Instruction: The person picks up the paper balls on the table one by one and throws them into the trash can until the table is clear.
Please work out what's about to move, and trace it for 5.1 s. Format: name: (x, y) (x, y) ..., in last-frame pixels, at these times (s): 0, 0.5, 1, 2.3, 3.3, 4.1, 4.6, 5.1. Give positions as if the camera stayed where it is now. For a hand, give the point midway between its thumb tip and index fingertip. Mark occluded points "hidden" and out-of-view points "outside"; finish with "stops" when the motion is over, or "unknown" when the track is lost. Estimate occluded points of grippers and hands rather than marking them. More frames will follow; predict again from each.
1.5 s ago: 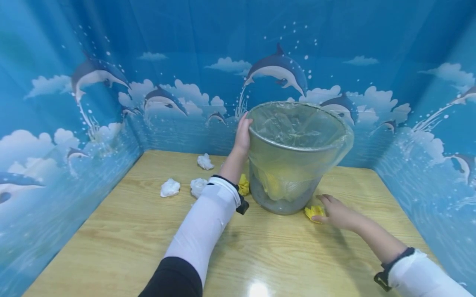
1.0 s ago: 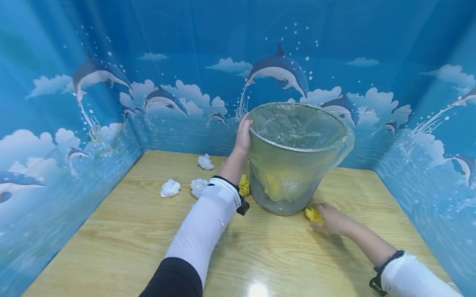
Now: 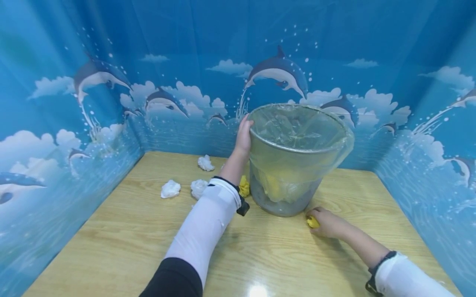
yellow crumpled paper ball: (313, 222) (312, 221) (318, 213) (369, 144) (332, 108) (310, 109) hidden hidden
right hand: (308, 225) (307, 225) (316, 216) (363, 144) (323, 104) (300, 108) (299, 108) (312, 104)

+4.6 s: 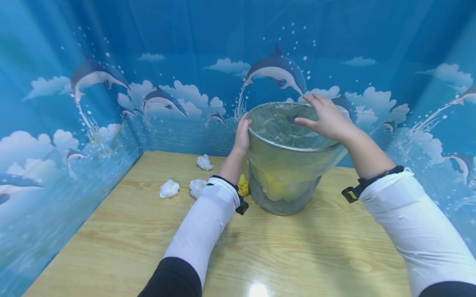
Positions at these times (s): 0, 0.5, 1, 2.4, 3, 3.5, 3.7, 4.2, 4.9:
right hand: (298, 106) (310, 102) (327, 104) (343, 114) (341, 128) stops

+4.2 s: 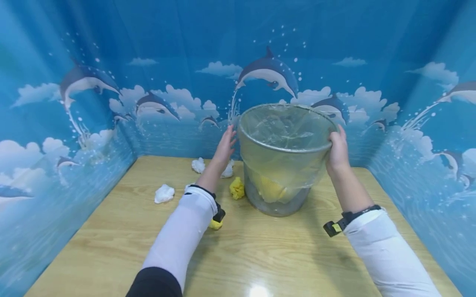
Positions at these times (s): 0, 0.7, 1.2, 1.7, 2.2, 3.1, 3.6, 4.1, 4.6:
yellow crumpled paper ball: (216, 224) (216, 224) (216, 224) (216, 224) (218, 220) (218, 219) (218, 217) (219, 213) (217, 196)
left hand: (230, 125) (232, 169) (229, 198) (228, 216) (226, 219) (226, 220) (224, 221) (224, 216) (224, 197)

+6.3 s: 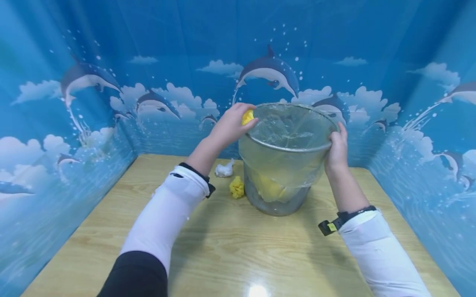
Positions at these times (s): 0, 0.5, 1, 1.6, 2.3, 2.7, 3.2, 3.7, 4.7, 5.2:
yellow crumpled paper ball: (248, 118) (266, 112) (276, 114) hidden hidden hidden hidden hidden hidden hidden
left hand: (257, 113) (275, 108) (285, 109) (283, 108) (260, 109) (244, 118) (226, 128) (226, 146) (235, 176) (238, 186)

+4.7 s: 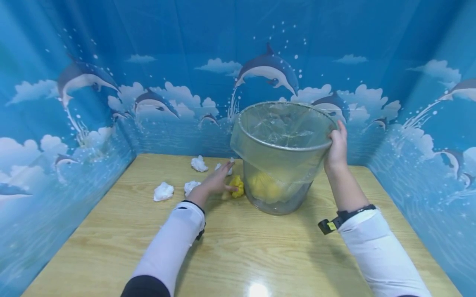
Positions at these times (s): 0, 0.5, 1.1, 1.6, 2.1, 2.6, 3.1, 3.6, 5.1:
yellow crumpled paper ball: (237, 186) (236, 187) (238, 190) (237, 190) (236, 191) (228, 182) (217, 166) (208, 143) (266, 116)
left hand: (235, 176) (238, 185) (239, 189) (240, 192) (238, 194) (229, 181) (219, 163) (211, 139) (272, 112)

